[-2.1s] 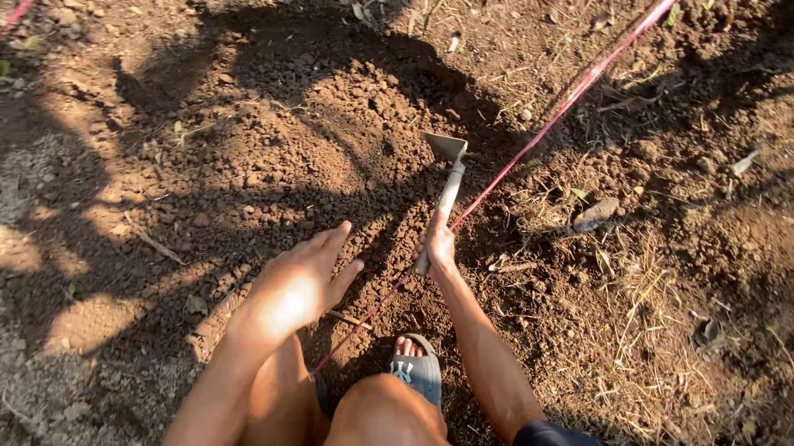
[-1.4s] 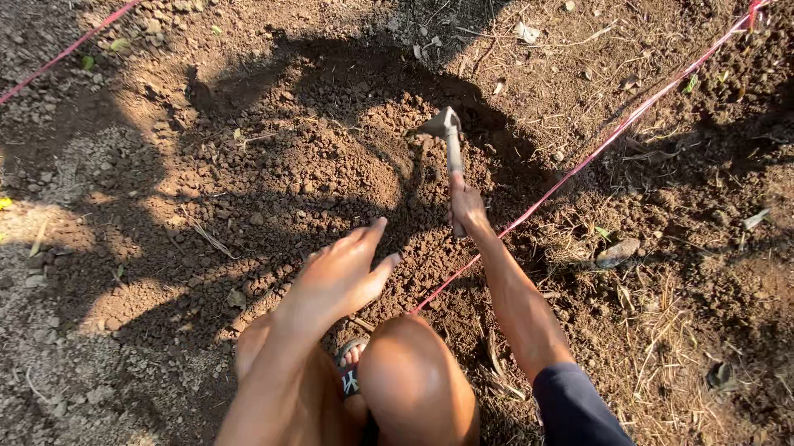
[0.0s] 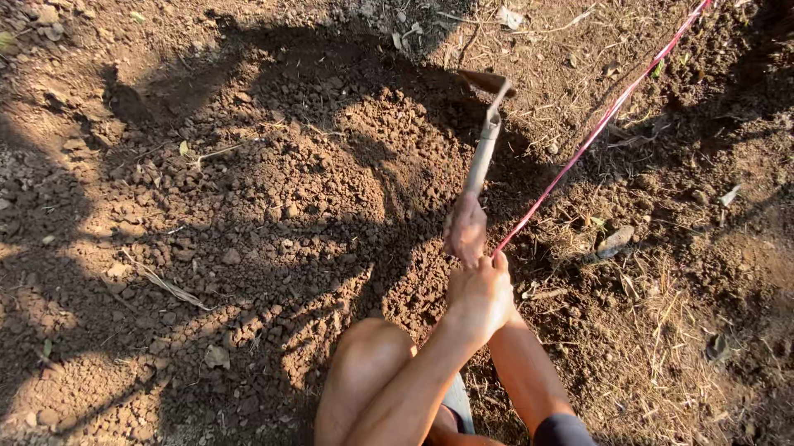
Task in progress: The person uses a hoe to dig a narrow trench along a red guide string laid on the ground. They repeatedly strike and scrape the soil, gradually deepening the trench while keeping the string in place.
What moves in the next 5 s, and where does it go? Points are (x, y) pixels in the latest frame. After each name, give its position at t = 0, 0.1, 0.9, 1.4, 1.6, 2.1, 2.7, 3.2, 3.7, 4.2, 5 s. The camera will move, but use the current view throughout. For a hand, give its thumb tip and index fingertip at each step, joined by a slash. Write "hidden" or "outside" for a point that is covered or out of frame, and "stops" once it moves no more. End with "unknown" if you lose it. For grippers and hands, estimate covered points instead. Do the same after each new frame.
short wooden-handled hoe: (480, 161) (447, 166) (683, 140) (558, 155) (709, 165) (557, 166) (530, 175) (508, 182) (493, 193) (565, 163) (474, 215)
left hand: (499, 287)/(494, 253) (502, 290)/(497, 254) (528, 288)/(516, 257) (529, 291)/(516, 266) (535, 296)/(523, 272) (534, 293)/(525, 261) (530, 300)/(519, 279) (535, 308)/(527, 286) (531, 308)/(520, 292) (535, 307)/(524, 287) (538, 307)/(527, 286)
right hand: (471, 187)/(453, 210) (456, 189)/(445, 214) (548, 179)/(533, 193) (531, 194)/(520, 214) (572, 202)/(548, 209) (532, 210)/(514, 216) (524, 202)/(502, 216) (509, 195)/(489, 222) (496, 202)/(473, 221) (517, 207)/(489, 217) (464, 240)/(455, 251)

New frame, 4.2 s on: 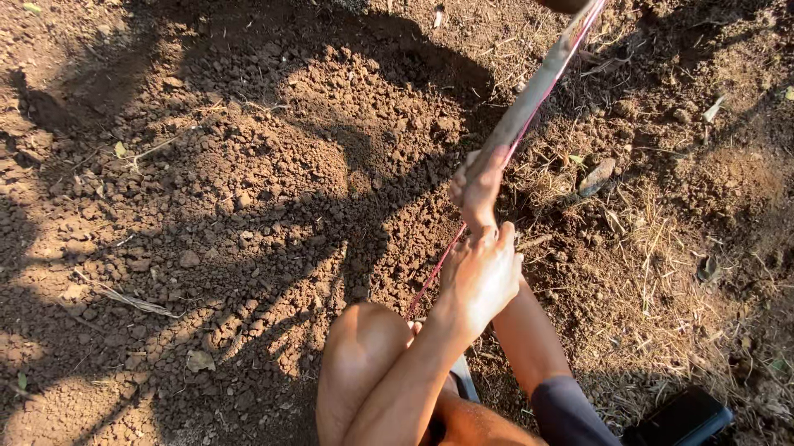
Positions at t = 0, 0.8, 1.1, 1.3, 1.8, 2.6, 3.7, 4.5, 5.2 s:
short wooden-handled hoe: (533, 95) (446, 168) (517, 161) (468, 183) (505, 182) (467, 188) (434, 179) (461, 150) (478, 88)
left hand: (515, 254)/(501, 235) (519, 253)/(505, 234) (506, 256)/(491, 237) (505, 267)/(495, 244) (502, 268)/(495, 241) (504, 279)/(496, 237) (495, 266)/(486, 239) (405, 209)/(400, 173) (423, 191)/(408, 160)
right hand: (489, 152)/(462, 168) (440, 196)/(433, 209) (452, 226)/(448, 234) (455, 236)/(451, 244) (458, 243)/(456, 249) (464, 248)/(462, 251) (440, 249)/(442, 250) (454, 204)/(454, 218) (458, 134)/(461, 153)

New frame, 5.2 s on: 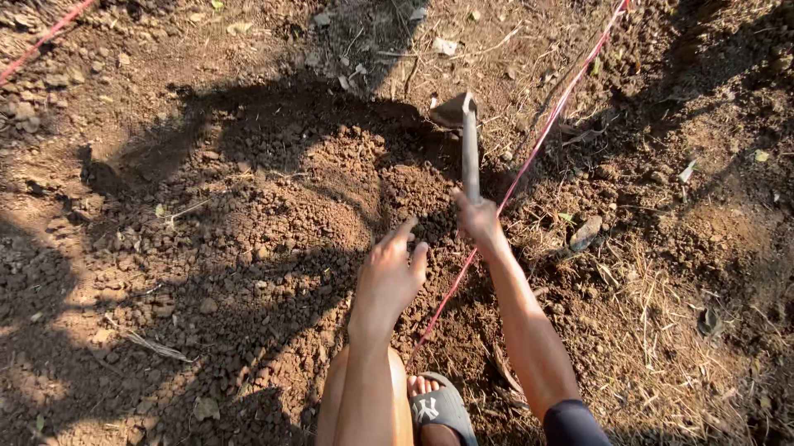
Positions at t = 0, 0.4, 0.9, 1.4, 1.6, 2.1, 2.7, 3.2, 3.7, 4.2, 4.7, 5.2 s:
short wooden-handled hoe: (470, 159) (574, 113) (563, 124) (468, 157) (588, 122) (467, 160) (460, 161) (458, 142) (605, 124) (534, 112) (439, 161) (444, 141)
left hand: (421, 247)/(408, 220) (428, 252)/(413, 226) (434, 260)/(416, 233) (440, 263)/(421, 237) (440, 262)/(421, 237) (442, 263)/(424, 237) (448, 264)/(432, 238) (450, 265)/(436, 239) stops
right hand: (455, 197)/(458, 213) (479, 169)/(477, 184) (481, 179)/(480, 199) (449, 211)/(450, 219) (483, 181)/(480, 199) (450, 223)/(452, 231) (444, 216)/(446, 224) (441, 191)/(440, 194) (470, 160)/(471, 171) (458, 192)/(459, 199) (433, 221)/(436, 225) (428, 202)/(428, 207)

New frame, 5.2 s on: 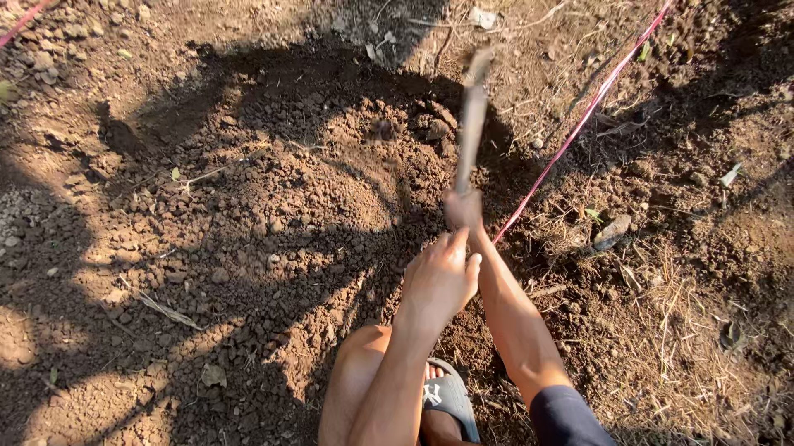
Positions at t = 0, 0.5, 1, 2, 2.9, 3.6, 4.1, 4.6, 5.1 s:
short wooden-handled hoe: (473, 124) (612, 69) (464, 97) (630, 111) (450, 120) (443, 128) (564, 87) (517, 101) (454, 154)
right hand: (449, 188)/(449, 193) (490, 132)/(486, 149) (447, 178)/(448, 181) (477, 138)/(481, 146) (440, 179)/(442, 178) (440, 186)/(440, 185) (463, 152)/(466, 161) (459, 182)/(462, 187) (437, 211)/(439, 212)

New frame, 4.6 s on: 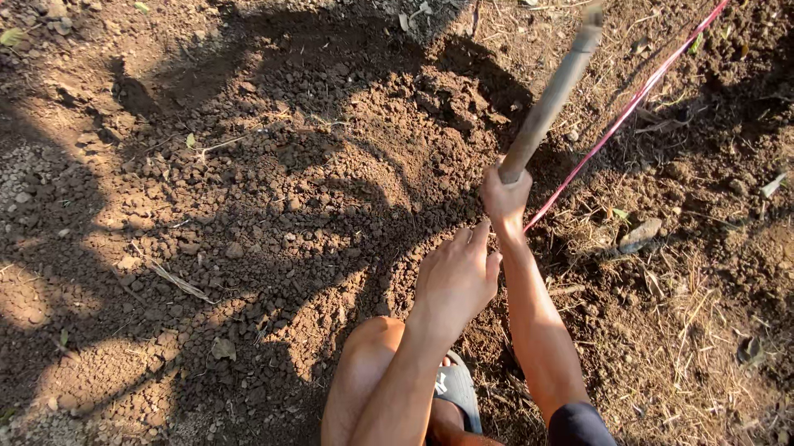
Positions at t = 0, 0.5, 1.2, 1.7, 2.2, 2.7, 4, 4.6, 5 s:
short wooden-handled hoe: (558, 87) (480, 139) (489, 131) (488, 160) (452, 157) (444, 142) (475, 175) (543, 126) (526, 135)
left hand: (494, 255)/(480, 224) (488, 252)/(471, 222) (494, 255)/(484, 213) (495, 257)/(480, 229) (503, 262)/(490, 234) (503, 272)/(490, 241) (512, 279)/(501, 249) (512, 274)/(498, 247) (510, 274)/(495, 245)
right hand: (484, 170)/(487, 175) (456, 198)/(459, 199) (475, 193)/(467, 204) (467, 225)/(460, 235) (455, 211)/(450, 221) (455, 190)/(451, 199) (487, 236)/(471, 245) (517, 171)/(485, 188) (488, 196)/(469, 205)

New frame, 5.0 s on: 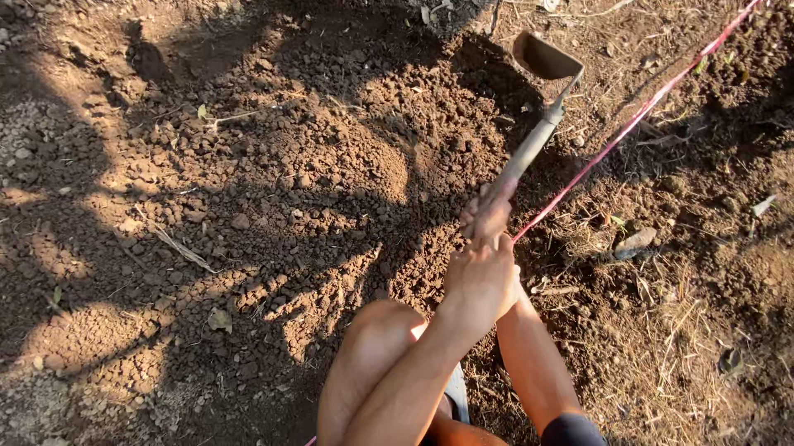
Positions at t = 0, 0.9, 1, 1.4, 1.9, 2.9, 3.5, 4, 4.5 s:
short wooden-handled hoe: (533, 140) (504, 157) (518, 149) (514, 137) (549, 169) (519, 180) (480, 189) (511, 169) (477, 208)
left hand: (511, 271)/(498, 243) (512, 281)/(498, 252) (517, 282)/(503, 254) (508, 280)/(494, 253) (507, 280)/(493, 255) (369, 241)/(362, 224) (409, 253)/(404, 244) (411, 250)/(406, 240) (422, 257)/(417, 247)
right hand: (491, 197)/(472, 204) (505, 182)/(492, 204) (513, 183)/(496, 206) (504, 175)/(488, 198) (510, 208)/(489, 221) (489, 196)/(465, 213) (483, 197)/(460, 215) (486, 189)/(466, 196) (466, 224)/(450, 219)

